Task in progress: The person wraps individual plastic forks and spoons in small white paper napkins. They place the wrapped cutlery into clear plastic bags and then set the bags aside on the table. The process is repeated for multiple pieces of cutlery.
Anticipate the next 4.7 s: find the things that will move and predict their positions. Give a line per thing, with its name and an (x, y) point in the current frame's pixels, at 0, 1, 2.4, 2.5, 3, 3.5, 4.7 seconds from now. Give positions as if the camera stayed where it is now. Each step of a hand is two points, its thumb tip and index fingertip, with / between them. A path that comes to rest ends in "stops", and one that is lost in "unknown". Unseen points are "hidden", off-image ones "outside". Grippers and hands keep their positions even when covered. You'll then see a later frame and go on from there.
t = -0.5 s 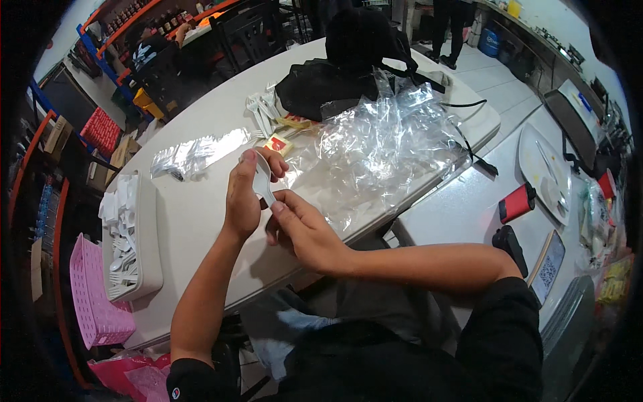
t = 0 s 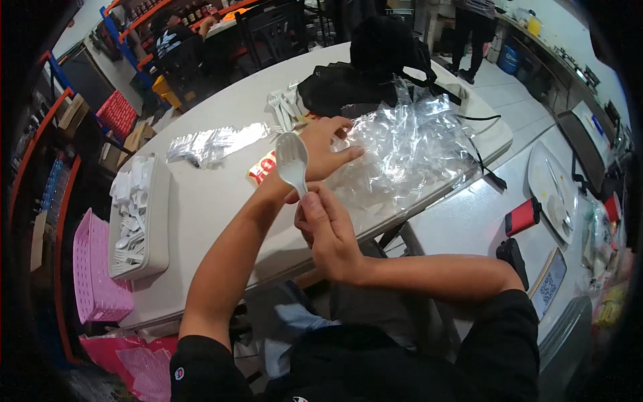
white plastic spoon and fork pair: (300, 187) (305, 193) (292, 189) (283, 190) (287, 194) (291, 192) (286, 195)
white paper napkin: hidden hidden (174, 171) (198, 175) (259, 188) (264, 191) (263, 179)
left hand: (357, 149)/(348, 127) (188, 192)/(179, 200) (158, 153)/(160, 144) (187, 155)/(187, 148) (249, 168)/(253, 158) (251, 185)/(249, 158) (264, 181)/(259, 163)
right hand: (308, 195)/(290, 202) (308, 203)/(299, 207) (295, 198)/(288, 205) (290, 201)/(285, 201) (293, 202)/(285, 179) stops

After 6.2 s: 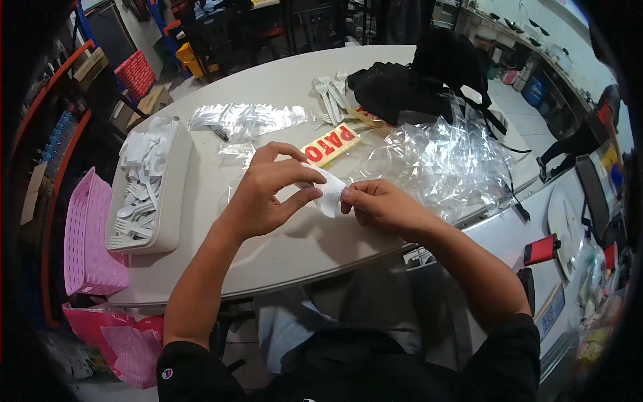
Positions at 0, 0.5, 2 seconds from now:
white paper napkin: (325, 190) (326, 169) (317, 169)
left hand: (315, 195)/(317, 185) (321, 193)/(329, 180) (322, 171)/(328, 147)
right hand: (342, 191)/(345, 215) (345, 181)/(341, 204) (343, 184)/(332, 193)

